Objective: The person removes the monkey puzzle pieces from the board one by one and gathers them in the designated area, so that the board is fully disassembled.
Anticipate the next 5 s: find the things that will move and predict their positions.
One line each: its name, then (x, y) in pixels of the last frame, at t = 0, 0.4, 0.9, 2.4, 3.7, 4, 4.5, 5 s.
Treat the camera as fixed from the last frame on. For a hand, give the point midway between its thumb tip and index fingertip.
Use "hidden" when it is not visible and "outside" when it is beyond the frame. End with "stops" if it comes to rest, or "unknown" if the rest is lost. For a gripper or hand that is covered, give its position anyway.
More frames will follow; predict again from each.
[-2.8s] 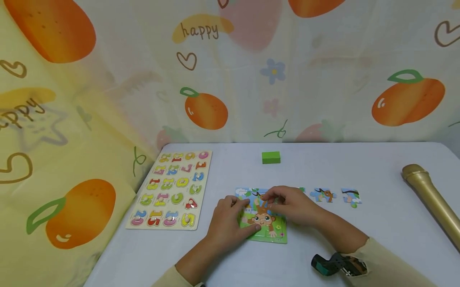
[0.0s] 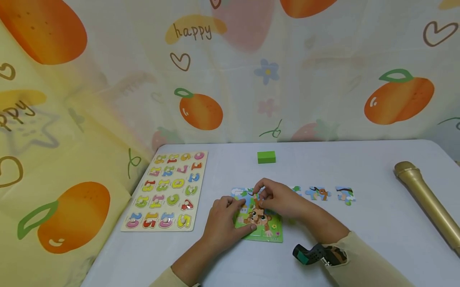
monkey head and left eye puzzle piece: (257, 208) (268, 204) (285, 205) (322, 217) (323, 222) stops
left hand: (246, 212) (247, 212) (247, 212) (246, 212) (250, 212) (256, 212) (261, 215) (260, 214)
right hand: (253, 198) (264, 194) (281, 195) (316, 207) (303, 202) (291, 199) (274, 202) (261, 209)

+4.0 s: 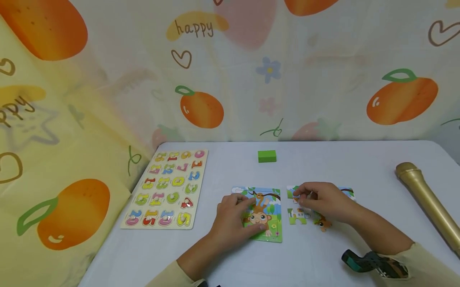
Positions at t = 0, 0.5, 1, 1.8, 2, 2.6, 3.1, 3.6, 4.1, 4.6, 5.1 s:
monkey right eye and ear puzzle piece: (272, 213) (272, 213) (270, 213) (269, 212) (270, 211) (271, 209) (289, 211) (310, 215) (341, 216) (352, 217) (350, 218)
right hand: (291, 198) (274, 201) (261, 208) (263, 208) (261, 205) (264, 201) (282, 204) (302, 207) (331, 209) (341, 210) (340, 212)

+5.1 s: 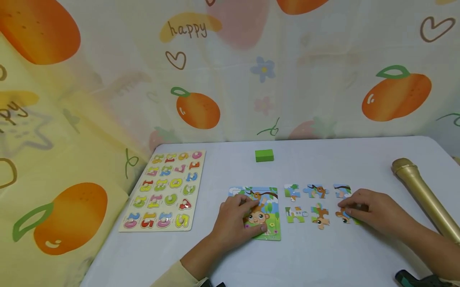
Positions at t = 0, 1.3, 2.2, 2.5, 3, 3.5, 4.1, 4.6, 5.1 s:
left hand: (259, 213) (236, 217) stops
right hand: (337, 209) (291, 205) (238, 216) (236, 220) (238, 219) (241, 219) (238, 218) (234, 218) (232, 214)

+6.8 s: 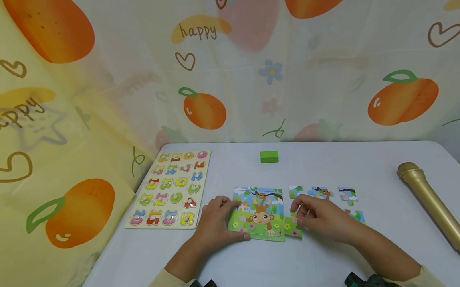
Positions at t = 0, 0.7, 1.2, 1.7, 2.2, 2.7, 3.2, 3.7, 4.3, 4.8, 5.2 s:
green corner puzzle piece with two flowers: (292, 228) (305, 243) stops
left hand: (242, 218) (242, 218) (242, 218) (242, 218) (248, 220) stops
right hand: (290, 215) (301, 229) (300, 230) (300, 230) (295, 221) (275, 213) (254, 216) (254, 221) stops

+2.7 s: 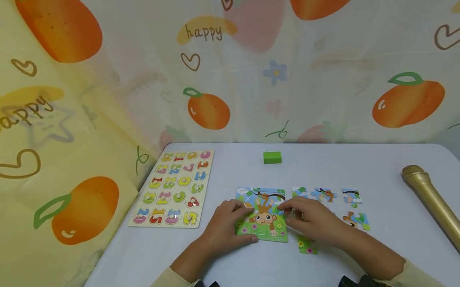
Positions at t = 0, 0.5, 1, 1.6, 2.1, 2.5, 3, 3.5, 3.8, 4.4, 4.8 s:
green edge puzzle piece with monkey chin: (261, 231) (261, 231) (261, 231) (260, 231) (260, 230) (259, 228) (257, 227) (256, 224) (259, 219) (278, 220) (299, 226)
right hand: (277, 214) (256, 216) (256, 221) (259, 221) (260, 221) (259, 221) (253, 222) (254, 218) (257, 215) (277, 213) (297, 219)

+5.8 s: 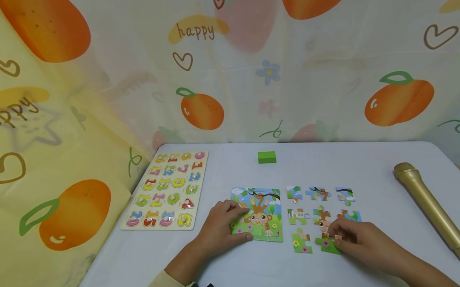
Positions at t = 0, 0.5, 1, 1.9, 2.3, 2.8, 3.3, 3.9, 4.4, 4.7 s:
green corner puzzle piece with monkey paw: (273, 231) (273, 231) (273, 231) (273, 231) (273, 231) (272, 230) (272, 228) (273, 227) (275, 227) (284, 229)
left hand: (247, 222) (247, 222) (247, 222) (256, 224) (259, 224) stops
right hand: (326, 238) (325, 241) (325, 241) (304, 227) (281, 221) (266, 221) (265, 222) (266, 221) (271, 218) (280, 220)

